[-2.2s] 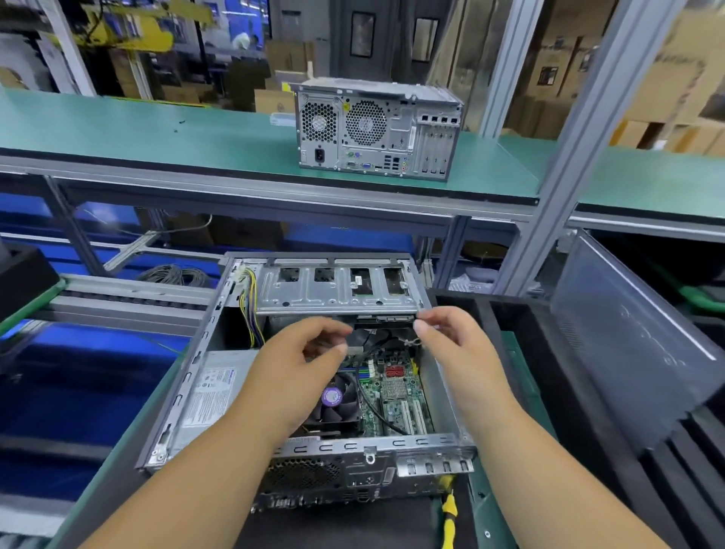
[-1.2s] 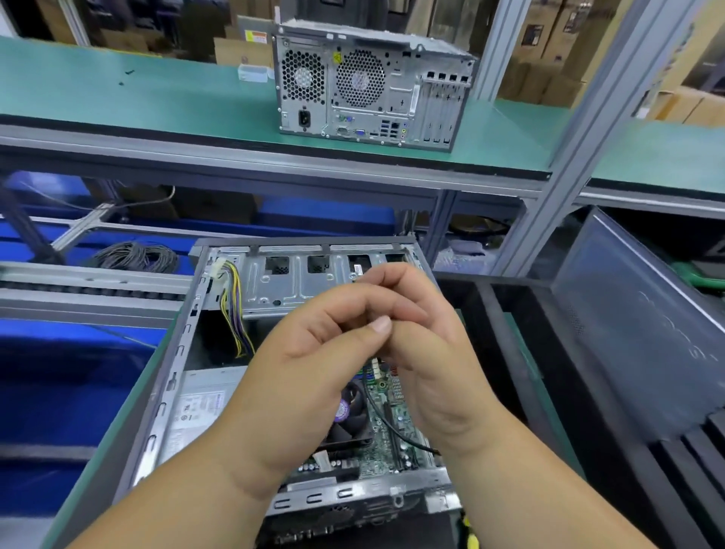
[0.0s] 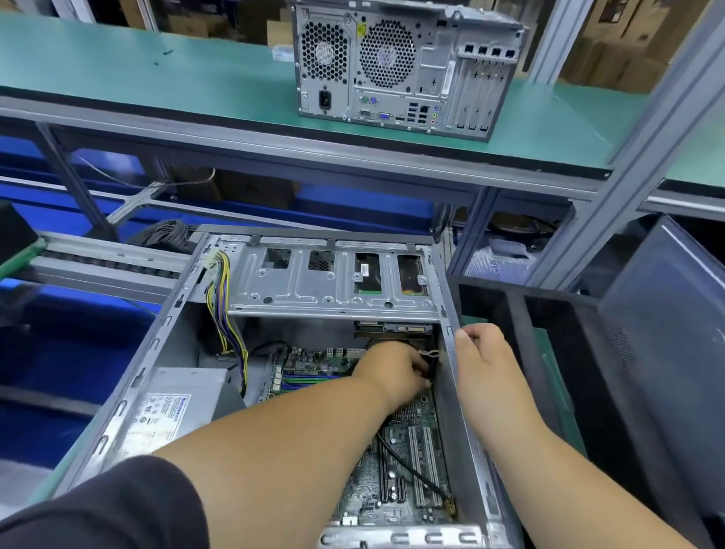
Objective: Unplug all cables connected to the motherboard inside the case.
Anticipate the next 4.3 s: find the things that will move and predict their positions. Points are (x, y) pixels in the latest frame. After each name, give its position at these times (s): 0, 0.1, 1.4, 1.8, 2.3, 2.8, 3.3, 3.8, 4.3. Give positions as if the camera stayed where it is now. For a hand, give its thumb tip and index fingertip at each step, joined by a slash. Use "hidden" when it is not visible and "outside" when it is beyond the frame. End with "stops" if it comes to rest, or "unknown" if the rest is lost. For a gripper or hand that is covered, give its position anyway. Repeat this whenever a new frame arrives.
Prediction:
left hand: (425, 383)/(425, 374) (428, 385)/(428, 374) (437, 373)/(426, 368) (422, 368)/(403, 377) (429, 359)/(413, 360) (409, 354)/(400, 358) (408, 353)/(400, 353) (413, 352)/(402, 361) (415, 350)/(402, 362)

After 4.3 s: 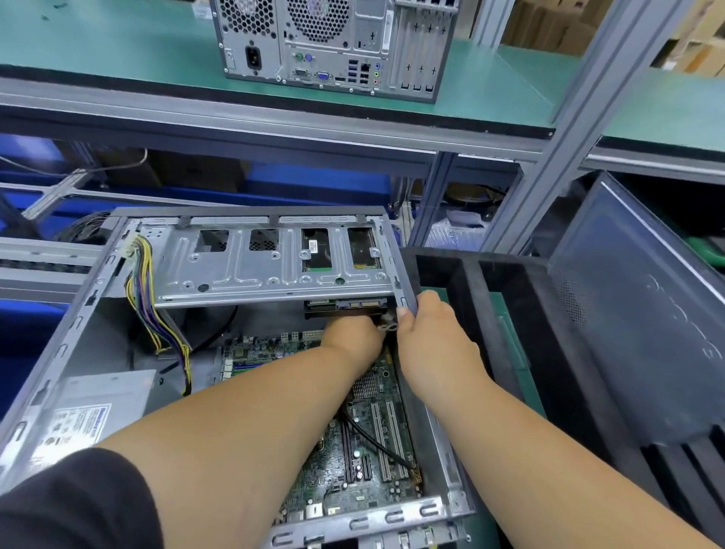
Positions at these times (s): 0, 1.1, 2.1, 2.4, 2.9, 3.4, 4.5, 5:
long black motherboard cable: (378, 446) (391, 464) (385, 456) (383, 453) (359, 446) hidden hidden hidden
left hand: (375, 325)/(363, 339) (392, 462)/(384, 450) (404, 460)/(383, 464) (366, 447)/(370, 422) (319, 403)/(341, 407) (351, 362)/(370, 340) (319, 389)/(311, 378) (315, 395)/(307, 384)
right hand: (402, 305)/(414, 315) (404, 303)/(416, 302) (380, 322)/(375, 339) (374, 325)/(367, 336) (331, 384)/(331, 400) (378, 426)/(389, 429) (389, 465)/(384, 456) (385, 443)/(388, 441)

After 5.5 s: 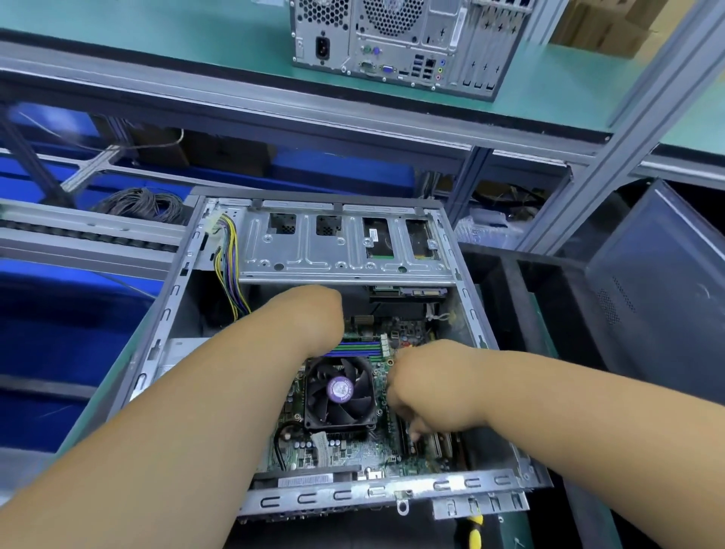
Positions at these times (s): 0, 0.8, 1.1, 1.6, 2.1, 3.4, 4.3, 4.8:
multicolored power cable bundle: (230, 268) (230, 268) (230, 268) (226, 255) (229, 252) (225, 254) (228, 265) (228, 265)
left hand: (320, 322)/(333, 319) (265, 312)/(286, 318) (265, 308)/(286, 319) (256, 315)/(272, 327) (242, 316)/(259, 316) (244, 312)/(265, 317) (283, 324)/(304, 325) (291, 337)/(293, 338)
right hand: (407, 429)/(410, 410) (341, 339)/(329, 335) (321, 337)/(310, 339) (261, 389)/(286, 377) (284, 364)/(290, 366) (290, 336)/(295, 338) (326, 411)/(326, 408) (332, 434)/(313, 442)

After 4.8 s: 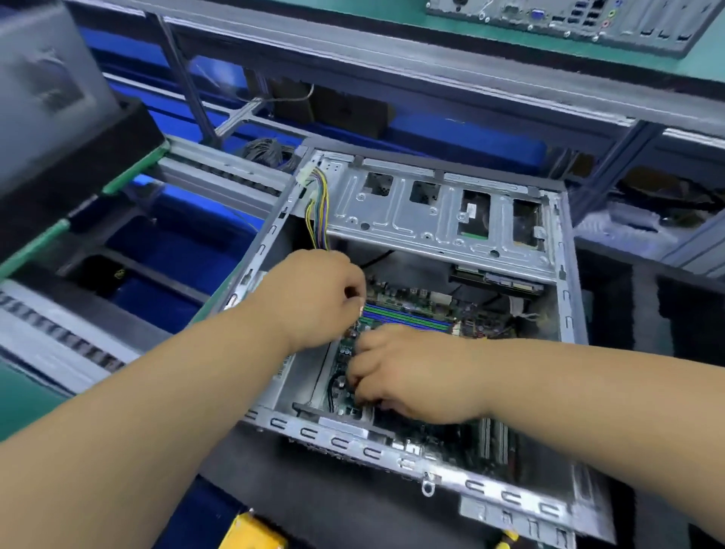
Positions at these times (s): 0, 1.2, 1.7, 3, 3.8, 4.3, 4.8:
long black motherboard cable: (445, 428) (445, 428) (445, 428) (445, 428) (458, 448) hidden hidden
left hand: (361, 296)/(364, 298) (360, 290)/(361, 297) (359, 289)/(360, 297) (355, 280)/(366, 284) (372, 301)/(369, 302) stops
right hand: (379, 397)/(360, 398) (362, 398)/(358, 401) (361, 407)/(359, 407) (367, 361)/(351, 356) (437, 433)/(412, 423) (436, 429)/(428, 427) (459, 409)/(459, 420)

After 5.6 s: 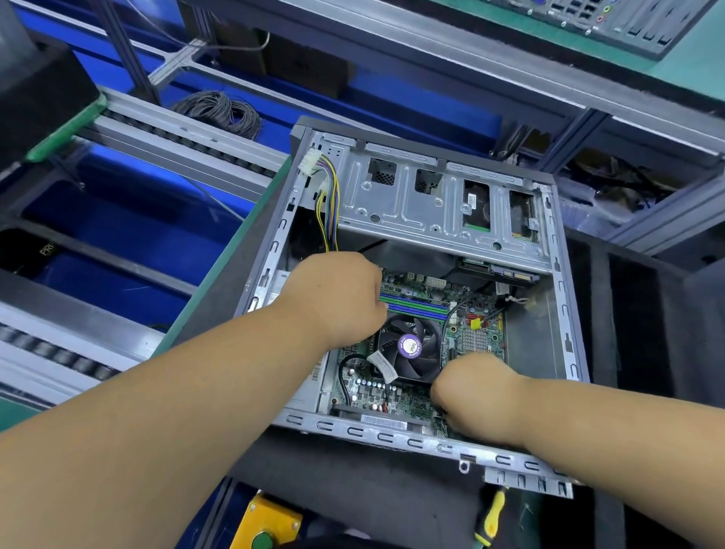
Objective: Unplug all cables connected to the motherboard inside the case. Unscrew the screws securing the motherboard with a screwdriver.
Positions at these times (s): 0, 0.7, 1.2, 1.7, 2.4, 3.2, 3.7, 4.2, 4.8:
yellow and black screwdriver: (495, 511) (495, 511) (495, 511) (495, 511) (495, 511) (495, 511) (495, 511) (524, 487) (619, 362)
long black motherboard cable: hidden hidden (453, 414) (455, 382) stops
left hand: (382, 296)/(367, 303) (383, 296)/(369, 300) (379, 296)/(366, 304) (375, 296)/(378, 297) (436, 316)/(451, 309) (489, 378)/(503, 380) (416, 364)/(434, 364) (405, 344)/(424, 346) (537, 289)/(518, 333)
right hand: (442, 411)/(439, 412) (456, 394)/(454, 401) (462, 400)/(463, 395) (476, 342)/(472, 348) (600, 321)/(575, 300) (535, 455)/(538, 452) (529, 453)/(528, 447) (542, 444)/(537, 428) (559, 317)/(547, 315)

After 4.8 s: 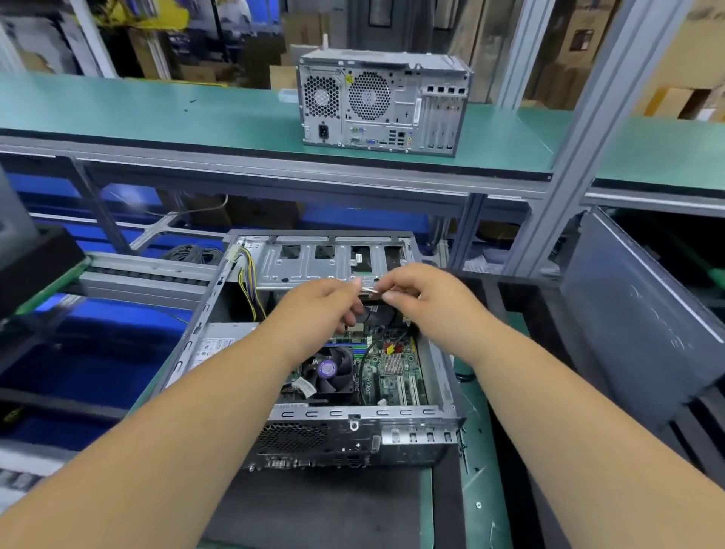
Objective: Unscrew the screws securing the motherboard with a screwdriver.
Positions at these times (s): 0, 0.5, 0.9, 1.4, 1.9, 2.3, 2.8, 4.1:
yellow and black screwdriver: (391, 294) (385, 279) (392, 309) (377, 317) (372, 318) (373, 322) (373, 327) (370, 320)
left hand: (357, 277)/(362, 310) (308, 274)/(323, 293) (357, 334)/(366, 327) (355, 336)/(364, 329) (365, 346)/(373, 336) (360, 352)/(374, 339) stops
right hand: (383, 293)/(372, 292) (386, 281)/(393, 277) (385, 299)/(400, 299) (375, 317)/(386, 314) (371, 318)/(382, 315) (385, 321)/(384, 312) (387, 328)/(383, 318) (374, 316)/(379, 312)

